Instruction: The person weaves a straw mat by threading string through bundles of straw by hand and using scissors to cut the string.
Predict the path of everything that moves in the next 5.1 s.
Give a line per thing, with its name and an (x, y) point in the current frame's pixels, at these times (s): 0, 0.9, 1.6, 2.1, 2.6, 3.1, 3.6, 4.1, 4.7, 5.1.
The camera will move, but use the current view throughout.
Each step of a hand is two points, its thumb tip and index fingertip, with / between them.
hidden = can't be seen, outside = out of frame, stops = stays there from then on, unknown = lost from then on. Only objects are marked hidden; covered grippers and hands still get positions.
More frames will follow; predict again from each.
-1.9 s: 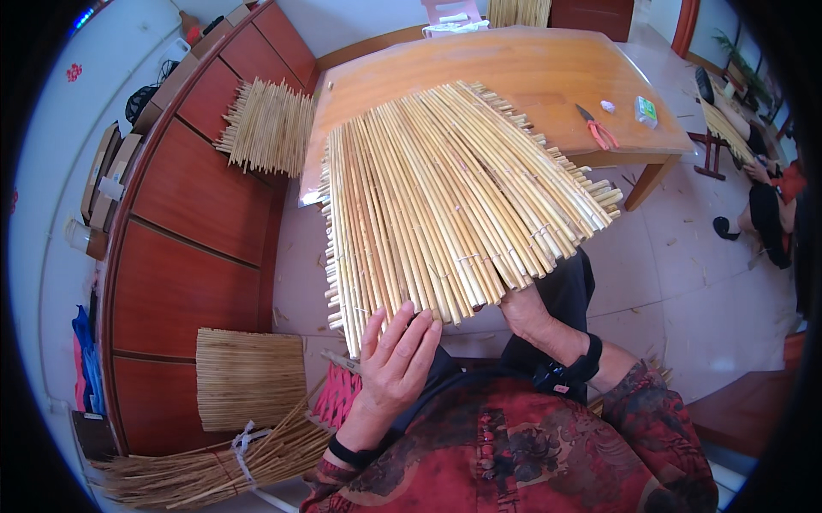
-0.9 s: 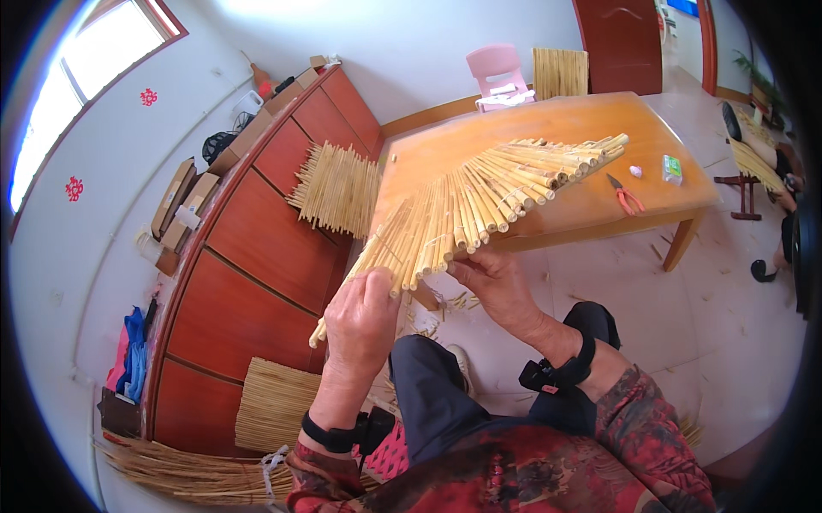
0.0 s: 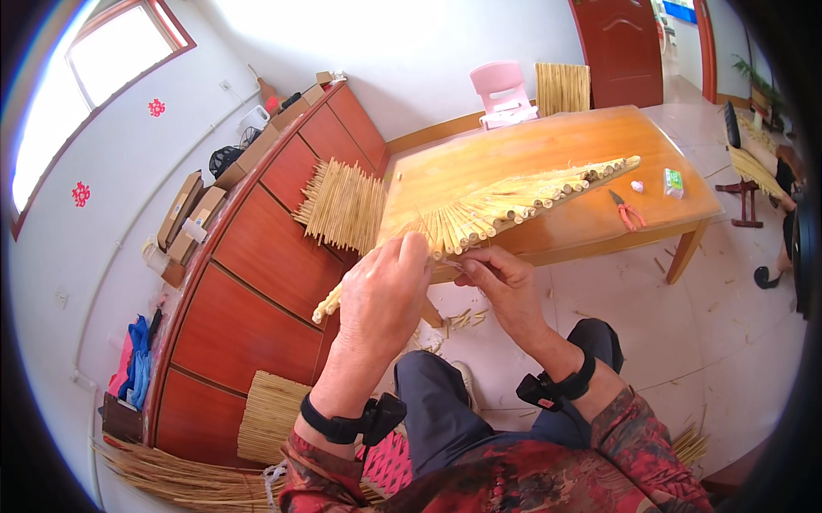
straw mat with uneven edges: (469, 215) (485, 193) (486, 194) (491, 195) (487, 198) (486, 201) (488, 199) (475, 205) (471, 228) (475, 236)
thin white string: (450, 263) (457, 237) (473, 245) (483, 254) (475, 259) (473, 262) (478, 270) (444, 279) (447, 302) hidden
left hand: (427, 262)/(414, 255) (444, 234)/(434, 224) (441, 236)/(428, 227) (445, 238)/(433, 229) (445, 241)/(433, 231) (444, 243)/(432, 233) (444, 243)/(435, 236) (432, 260)/(426, 244) (430, 289)/(432, 271) (435, 300)/(435, 283)
right hand: (469, 265)/(459, 256) (466, 239)/(459, 237) (491, 253)/(484, 257) (505, 236)/(493, 235) (489, 259)/(478, 241) (495, 269)/(483, 259) (492, 276)/(485, 277) (455, 290)/(451, 297) (459, 319)/(457, 323) (444, 339)/(447, 338)

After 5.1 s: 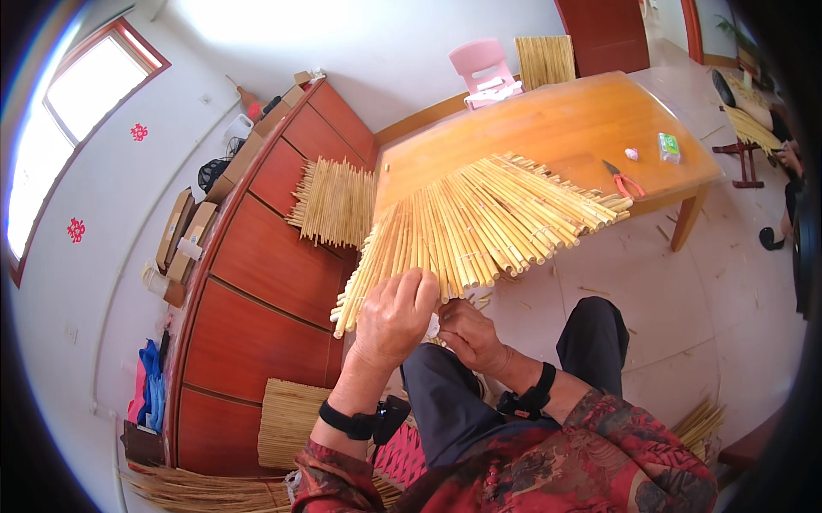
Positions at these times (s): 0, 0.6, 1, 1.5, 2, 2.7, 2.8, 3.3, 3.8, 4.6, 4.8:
straw mat with uneven edges: (462, 224) (467, 261) (471, 273) (473, 272) (471, 272) (458, 271) (457, 272) (447, 276) (447, 277) (452, 274) (462, 265)
thin white string: hidden hidden hidden hidden hidden (488, 342) (480, 344) (465, 348) (445, 320) (498, 314) (503, 308)
left hand: (427, 296)/(425, 278) (460, 370)/(458, 360) (470, 386)/(476, 378) (476, 369)/(470, 357) (476, 368)/(466, 353) (489, 359)/(489, 354) (491, 358)/(490, 352) (490, 354)/(493, 349) (485, 346)/(484, 335) (483, 373)/(486, 353) (490, 352)/(487, 336)
right hand: (442, 333)/(445, 332) (479, 372)/(474, 361) (489, 387)/(487, 374) (496, 391)/(490, 382) (491, 385)/(485, 374) (495, 351)/(497, 345) (488, 348)/(490, 342) (470, 341)/(469, 338) (423, 248)/(436, 258) (503, 285)/(505, 279) (508, 281)/(499, 272)

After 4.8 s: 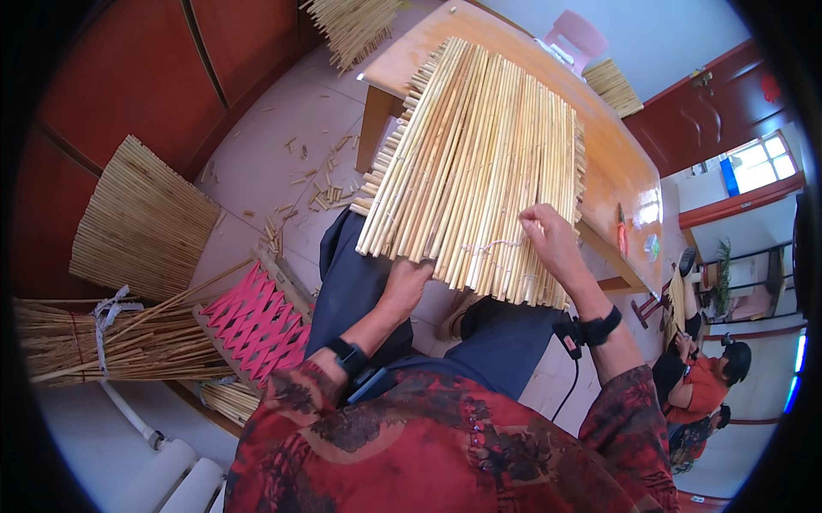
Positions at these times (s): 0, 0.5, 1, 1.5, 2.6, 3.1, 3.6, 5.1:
straw mat with uneven edges: (478, 167) (474, 173) (521, 103) (521, 97) (478, 165) (468, 194) (472, 184) (448, 191)
thin white string: (501, 244) (508, 223) (519, 191) (523, 183) (329, 271) (304, 341) (338, 336) (367, 320)
left hand: (439, 268)/(438, 248) (441, 259)/(444, 259) (494, 205)/(500, 205) (488, 187)/(487, 177) (245, 271)/(248, 288) (184, 341)/(211, 340) (244, 380)/(251, 385) (353, 312)/(366, 288)
right hand: (528, 227)/(528, 213) (464, 288)/(456, 249) (594, 202)/(593, 172) (596, 192)/(596, 165) (497, 297)/(497, 266) (452, 315)/(450, 284) (480, 258)/(473, 248) (425, 261)/(420, 272)

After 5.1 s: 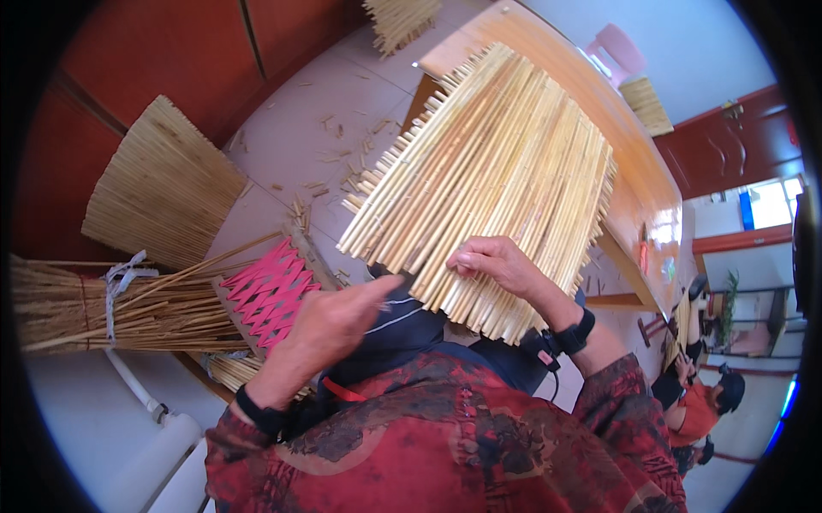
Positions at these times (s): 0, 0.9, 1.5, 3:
thin white string: (398, 312) (581, 34) (503, 232) (498, 221)
left hand: (387, 304)/(403, 282) (394, 305)/(429, 282) (347, 312)/(349, 296) (325, 295)/(327, 298)
right hand: (462, 260)/(455, 270) (677, 60)/(659, 58) (611, 123)/(600, 132) (623, 196)/(613, 187)

